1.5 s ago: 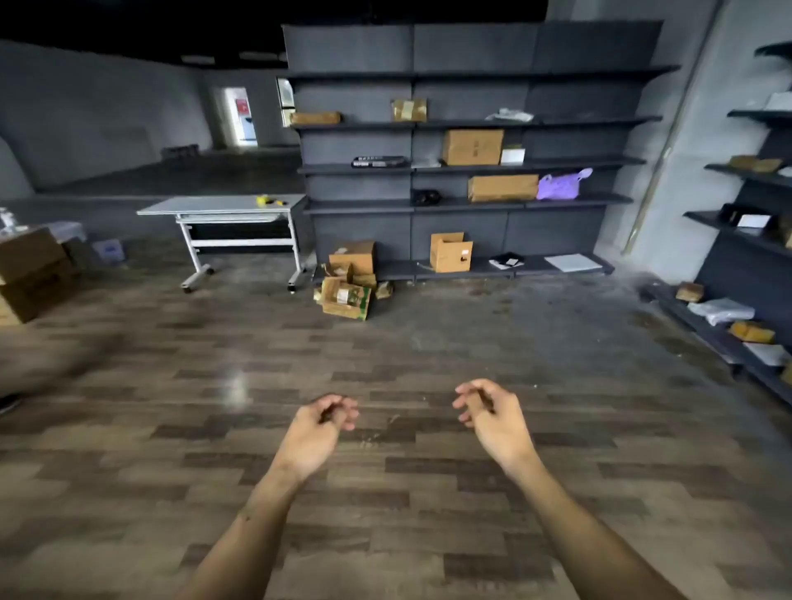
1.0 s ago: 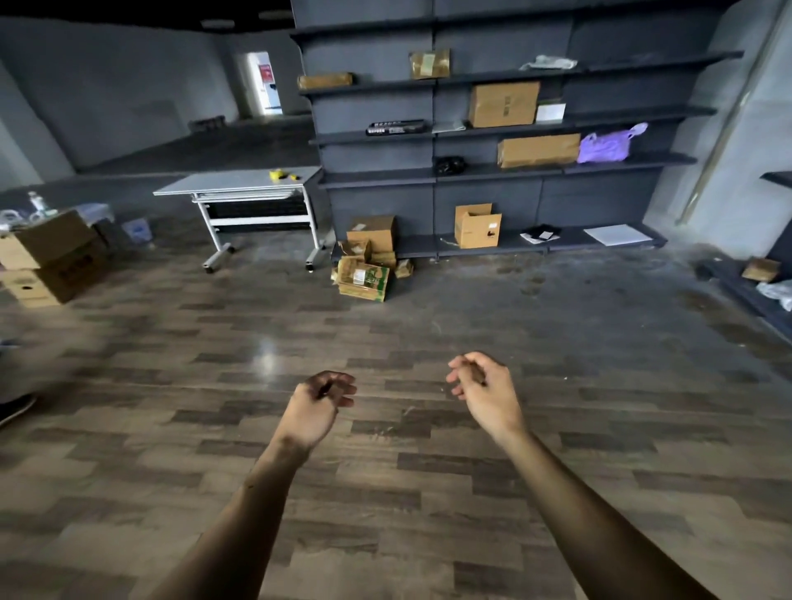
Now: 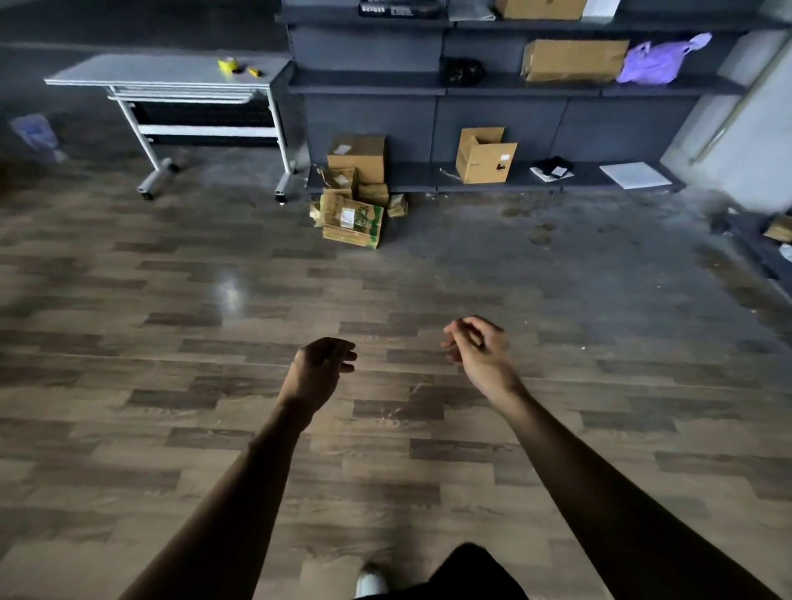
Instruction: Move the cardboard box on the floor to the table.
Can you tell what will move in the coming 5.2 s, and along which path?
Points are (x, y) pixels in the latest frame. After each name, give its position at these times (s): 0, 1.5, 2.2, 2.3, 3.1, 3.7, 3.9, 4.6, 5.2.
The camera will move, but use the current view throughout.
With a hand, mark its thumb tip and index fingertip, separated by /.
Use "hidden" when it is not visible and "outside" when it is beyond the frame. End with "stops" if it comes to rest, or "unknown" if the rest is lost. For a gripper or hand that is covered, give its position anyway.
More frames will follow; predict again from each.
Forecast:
left hand: (343, 344)/(354, 347) (322, 190)/(328, 192) (282, 151)/(288, 156) (280, 145)/(285, 150) (264, 113)/(268, 116) (241, 98)/(244, 99) (246, 96)/(250, 99) (288, 79)/(290, 86) (314, 106)/(313, 108)
right hand: (454, 327)/(448, 333) (374, 180)/(371, 183) (330, 142)/(328, 147) (326, 137)/(325, 142) (300, 107)/(300, 112) (280, 92)/(275, 92) (284, 91)/(279, 90) (310, 75)/(309, 84) (326, 109)/(322, 109)

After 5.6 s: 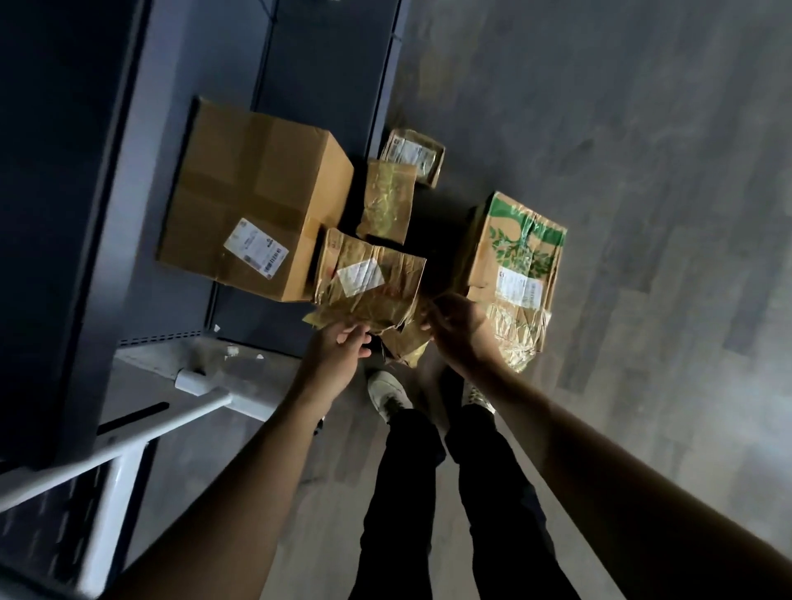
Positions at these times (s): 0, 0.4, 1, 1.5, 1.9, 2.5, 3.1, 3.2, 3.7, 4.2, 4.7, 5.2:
small torn cardboard box with white label: (368, 282) (368, 282) (375, 269) (389, 265) (385, 233) (305, 223) outside outside outside outside outside outside
left hand: (362, 324)/(368, 327) (356, 318)/(360, 313) (337, 291)/(333, 284) (337, 274)/(317, 261) (325, 286)/(324, 292) (122, 399)/(213, 372) unknown
right hand: (417, 302)/(414, 316) (403, 313)/(398, 307) (385, 298)/(378, 287) (413, 253)/(410, 263) (408, 220)/(398, 221) unknown

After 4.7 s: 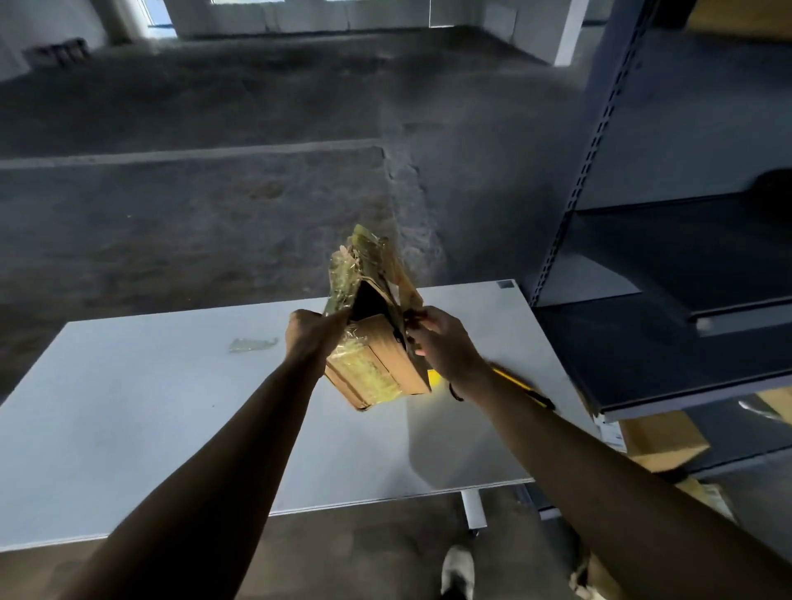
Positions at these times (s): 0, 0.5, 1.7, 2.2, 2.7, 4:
small torn cardboard box with white label: (372, 328) (367, 283) (374, 295) (375, 308) stops
left hand: (353, 308)/(339, 333) (363, 261)/(350, 284) (363, 292)/(356, 292) (485, 371)/(484, 379) (767, 547)/(752, 549) outside
right hand: (407, 325)/(398, 322) (394, 270)/(387, 269) (432, 307)/(427, 296) (554, 382)/(549, 384) outside outside

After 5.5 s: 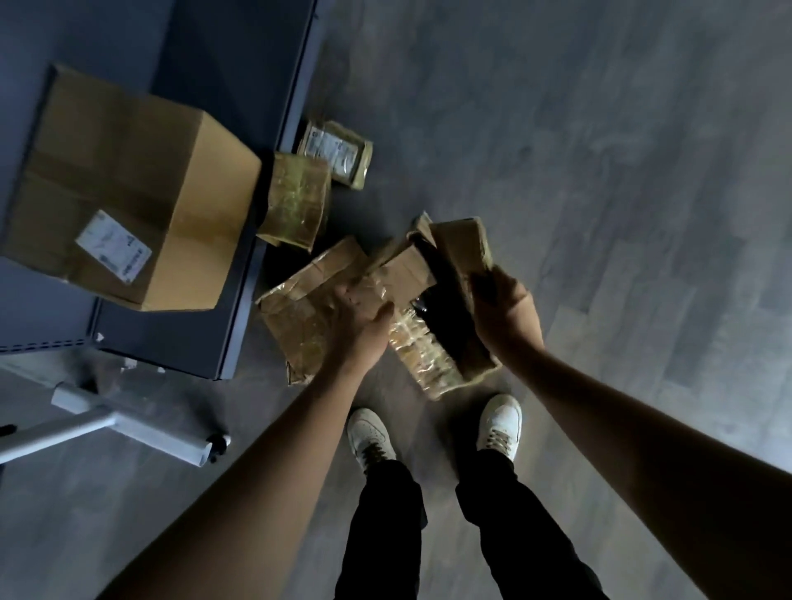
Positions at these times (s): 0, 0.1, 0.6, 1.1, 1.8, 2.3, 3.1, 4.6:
cardboard box with green leaf print: (436, 309) (431, 310) (429, 285) (122, 438) hidden hidden hidden hidden
left hand: (391, 307)/(354, 297) (418, 302)/(359, 308) (382, 313)/(352, 315) outside unknown
right hand: (475, 273)/(467, 280) (473, 277)/(474, 292) (546, 181)/(549, 169) unknown

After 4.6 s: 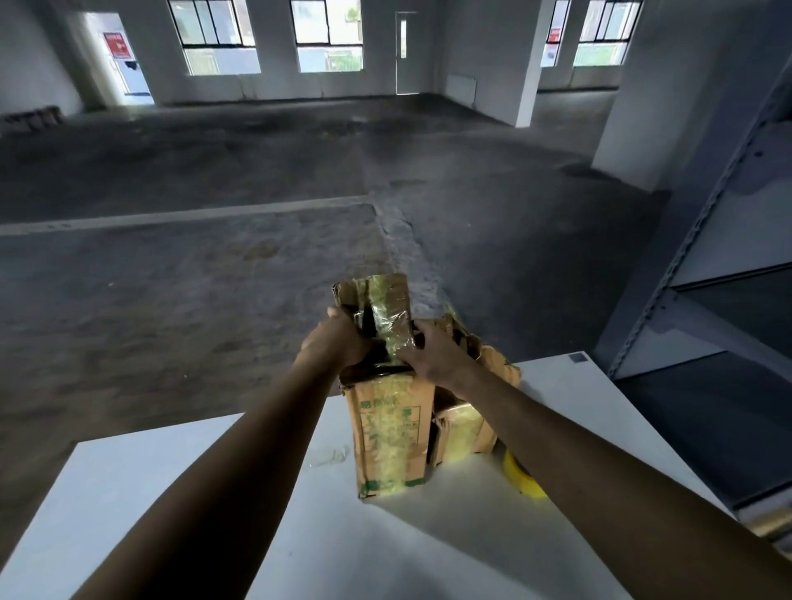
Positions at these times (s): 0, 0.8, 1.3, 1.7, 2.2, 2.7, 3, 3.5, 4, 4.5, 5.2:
cardboard box with green leaf print: (386, 396) (389, 396) (461, 466) stops
left hand: (386, 338)/(334, 312) (427, 292)/(412, 276) (729, 445)/(702, 423) outside outside outside outside outside outside outside outside
right hand: (390, 350)/(402, 327) (471, 342)/(458, 338) (791, 492)/(758, 492) outside outside outside outside outside outside outside outside

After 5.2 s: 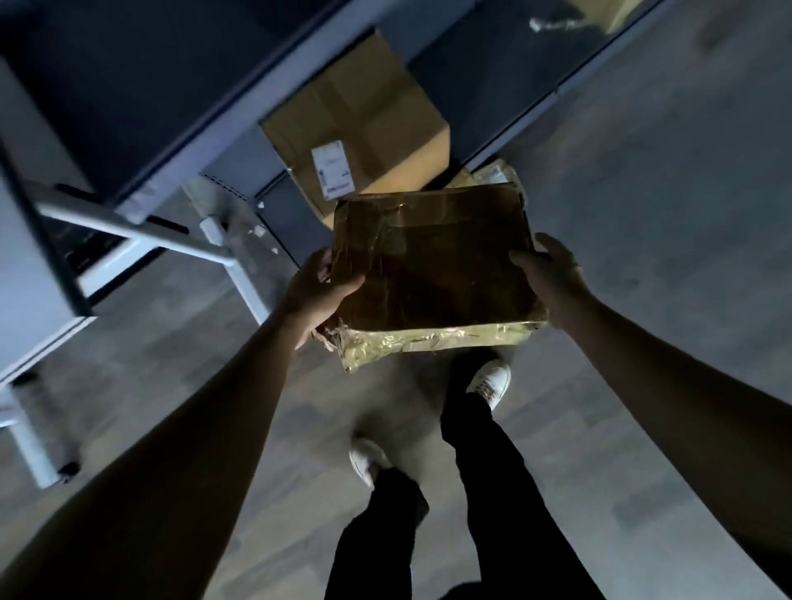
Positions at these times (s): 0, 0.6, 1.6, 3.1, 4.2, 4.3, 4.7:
flat creased brown cardboard box: (433, 270) (306, 319) outside outside outside outside outside
left hand: (365, 275)/(359, 259) outside/(5, 404) unknown
right hand: (511, 250)/(534, 233) (297, 243)/(355, 246) unknown

